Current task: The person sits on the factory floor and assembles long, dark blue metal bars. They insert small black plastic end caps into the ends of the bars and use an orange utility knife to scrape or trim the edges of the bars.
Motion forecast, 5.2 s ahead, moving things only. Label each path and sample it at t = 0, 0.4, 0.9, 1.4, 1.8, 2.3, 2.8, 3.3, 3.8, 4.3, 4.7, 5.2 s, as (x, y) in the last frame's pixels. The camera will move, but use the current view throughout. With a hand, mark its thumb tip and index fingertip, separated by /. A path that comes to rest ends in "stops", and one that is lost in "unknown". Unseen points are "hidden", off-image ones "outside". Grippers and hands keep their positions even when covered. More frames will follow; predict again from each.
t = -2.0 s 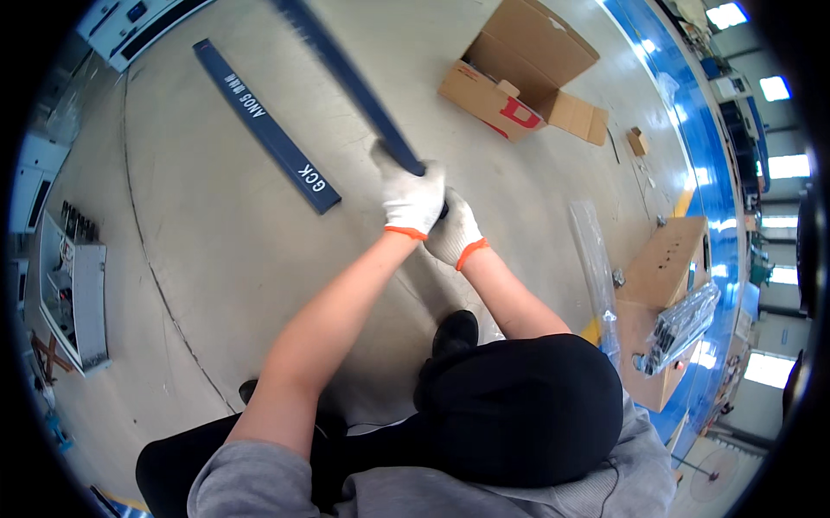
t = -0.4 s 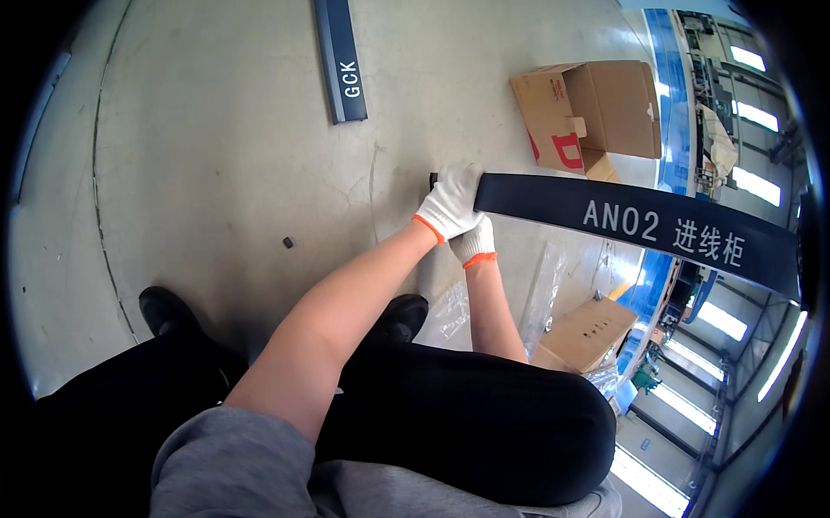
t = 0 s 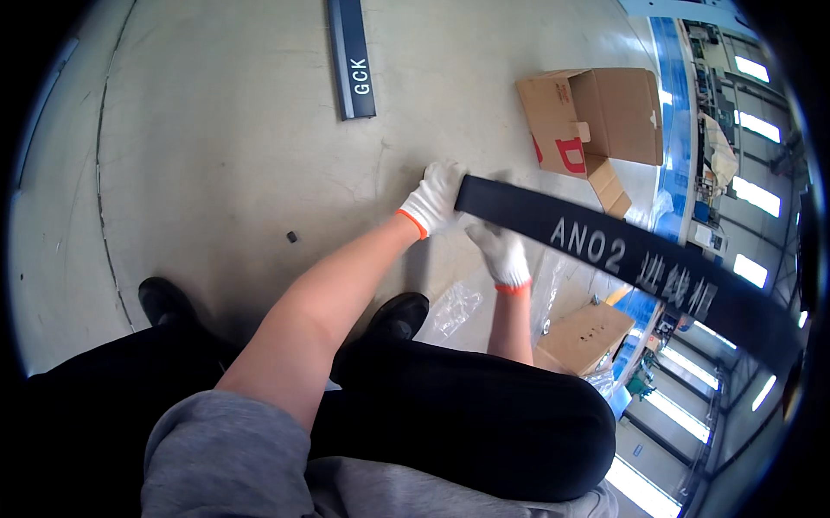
dark blue metal bar marked AN02: (629, 255) (625, 268) (623, 279) (637, 304) (626, 275) (671, 321) (639, 272) (636, 264) (637, 270) (641, 251) (649, 207) (644, 228)
left hand: (460, 196)/(461, 172) (417, 202)/(416, 160) (424, 193)/(428, 171) (445, 194)/(447, 172) (394, 200)/(402, 150) (563, 259)/(568, 218) (508, 214)/(514, 193) (505, 206)/(511, 186) (510, 194)/(514, 180) (509, 191)/(510, 178) (510, 177)/(506, 156) (437, 174)/(435, 151)
right hand: (473, 230)/(482, 201) (603, 262)/(643, 227) (598, 265)/(641, 233) (646, 308)/(685, 281) (573, 228)/(598, 212) (663, 304)/(676, 277) (677, 302)/(704, 270) (673, 297)/(703, 263) (671, 308)/(710, 275) (678, 288)/(714, 250) (683, 232)/(722, 187) (675, 254)/(717, 216)

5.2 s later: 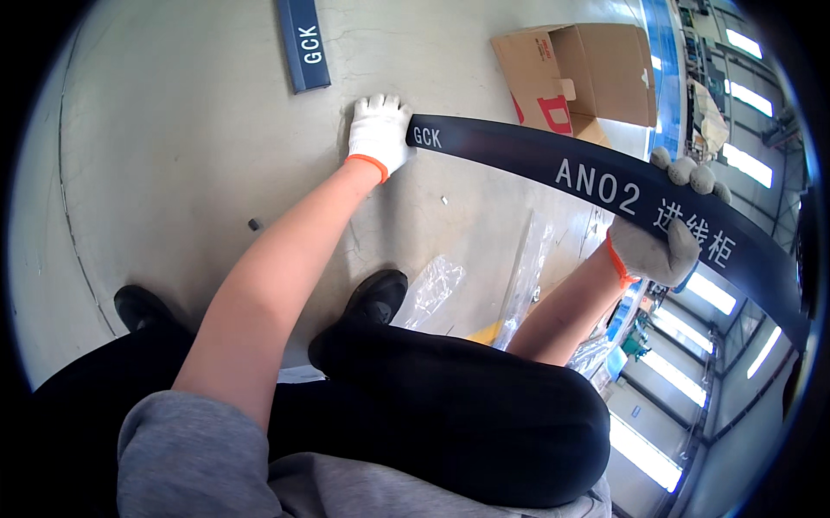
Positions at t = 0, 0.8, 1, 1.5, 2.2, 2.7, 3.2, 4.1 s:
dark blue metal bar marked AN02: (642, 198) (644, 190) (643, 197) (640, 197) (651, 214) (667, 234) (625, 218) (625, 258)
left hand: (407, 142)/(403, 116) (392, 140)/(397, 115) (398, 140)/(404, 112) (501, 152)/(513, 129) (487, 155)/(491, 135) (502, 153)/(506, 129) (461, 149)/(464, 134) (381, 118)/(383, 97)
right hand: (679, 230)/(728, 189) (659, 204)/(668, 196) (662, 198)/(672, 198) (669, 204)/(682, 173) (784, 348)/(799, 312) unknown

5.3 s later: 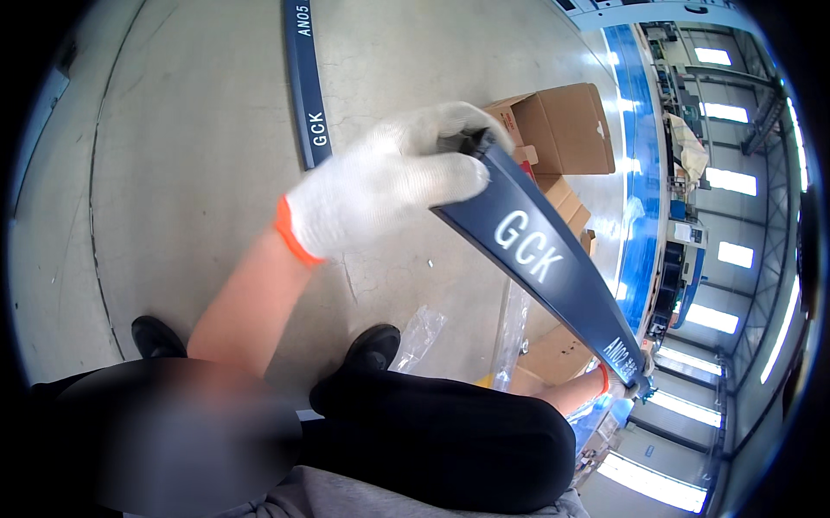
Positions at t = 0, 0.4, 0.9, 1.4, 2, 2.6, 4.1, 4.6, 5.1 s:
dark blue metal bar marked AN02: (590, 313) (596, 305) (576, 300) (581, 305) (578, 337) (578, 355) (557, 350) (566, 361) (581, 371)
small black plastic end cap: (472, 142) (413, 117) (398, 135) (444, 134) (477, 192) (466, 222) (437, 276) (439, 275) (391, 229)
left hand: (483, 165)/(502, 143) (419, 92)/(454, 112) (400, 107)/(427, 110) (442, 140)/(472, 140) (469, 193)/(517, 181) (500, 250)/(506, 206) (465, 293)/(488, 244) (478, 319)/(493, 257) (406, 225)/(384, 227)
right hand: (633, 389)/(644, 377) (639, 396)/(650, 383) (642, 399)/(656, 388) (637, 396)/(649, 386) (627, 400)/(638, 390) (633, 417)/(646, 404) (645, 431)/(662, 415) (655, 441)/(674, 425) (667, 442)/(691, 422)

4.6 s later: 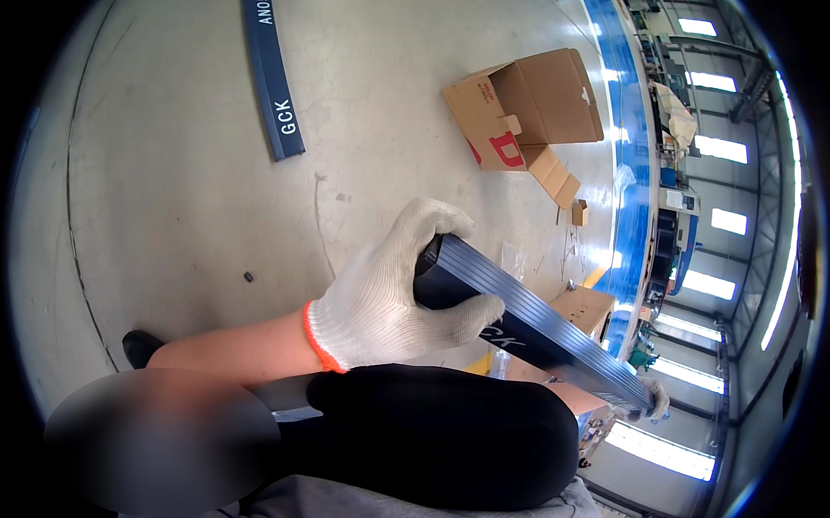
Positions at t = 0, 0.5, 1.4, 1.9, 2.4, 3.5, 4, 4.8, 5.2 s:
dark blue metal bar marked AN02: (564, 343) (580, 353) (554, 301) (670, 342) (553, 296) (587, 256) (472, 58) (207, 116) (171, 134)
small black plastic end cap: (427, 256) (372, 215) hidden hidden hidden hidden hidden hidden hidden
left hand: (462, 308)/(473, 238) (384, 208)/(363, 212) (430, 281)/(451, 238) (588, 313)/(595, 288) (447, 254)/(455, 235) (504, 255)/(508, 225) (384, 208)/(383, 131) (263, 195)/(263, 156) (232, 191)/(240, 154)
right hand: (661, 420)/(680, 403) (674, 423)/(698, 401) (645, 353)/(700, 298) (760, 395)/(772, 366) (593, 350)/(636, 327) (644, 269)/(654, 246) (332, 286)/(317, 275) (337, 296)/(332, 300) (346, 269)/(337, 284)

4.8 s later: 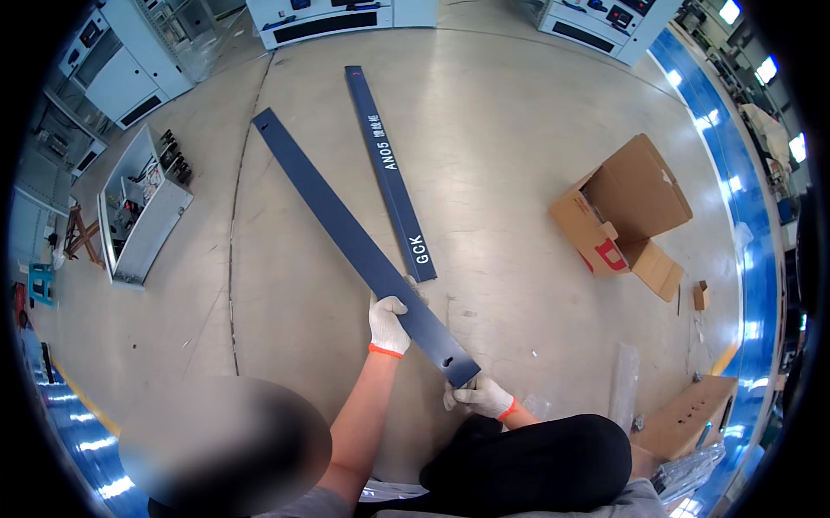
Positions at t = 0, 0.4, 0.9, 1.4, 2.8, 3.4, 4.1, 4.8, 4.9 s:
dark blue metal bar marked AN02: (357, 246) (329, 257) (314, 251) (313, 189) (558, 332) (537, 350) (542, 377) (553, 358) (550, 358)
left hand: (401, 308)/(401, 279) (377, 303)/(383, 277) (374, 293)/(368, 262) (398, 315)/(403, 279) (481, 344)/(483, 369) (507, 367)/(507, 361) (495, 397)/(498, 392) (500, 389)/(503, 398) (495, 396)/(497, 402)
right hand: (455, 390)/(451, 393) (463, 368)/(455, 380) (510, 335)/(508, 354) (546, 297)/(543, 287) (613, 310)/(598, 304) (600, 411)/(597, 406) outside (655, 511)/outside (656, 508)/(655, 517)

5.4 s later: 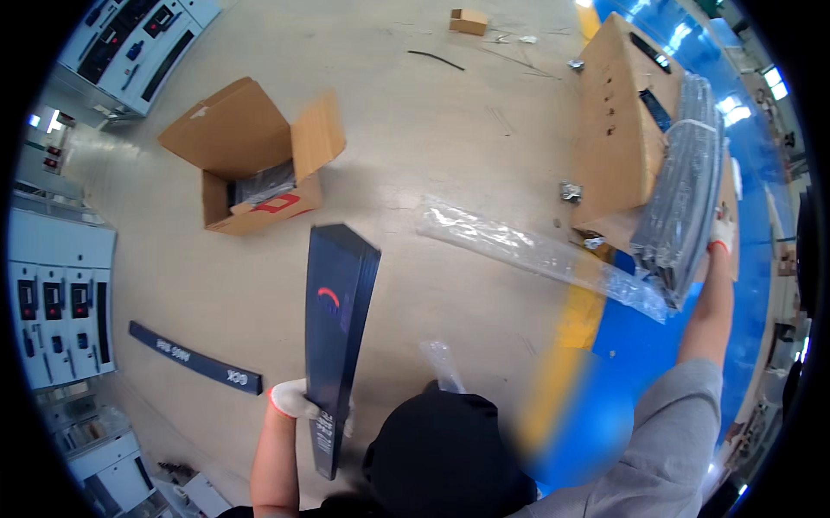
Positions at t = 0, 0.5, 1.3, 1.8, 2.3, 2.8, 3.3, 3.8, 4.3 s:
dark blue metal bar marked AN02: (332, 376) (314, 400) (184, 476) (143, 513) hidden (182, 514) (201, 493) (200, 482) (203, 476)
orange utility knife: hidden hidden hidden hidden hidden (169, 500) (180, 485) (178, 477) (170, 481)
left hand: (314, 418)/(346, 409) (306, 438)/(338, 426) (167, 482)/(176, 438) unknown
right hand: (730, 187)/(742, 186) (738, 238)/(744, 236) (149, 479)/(165, 423) unknown

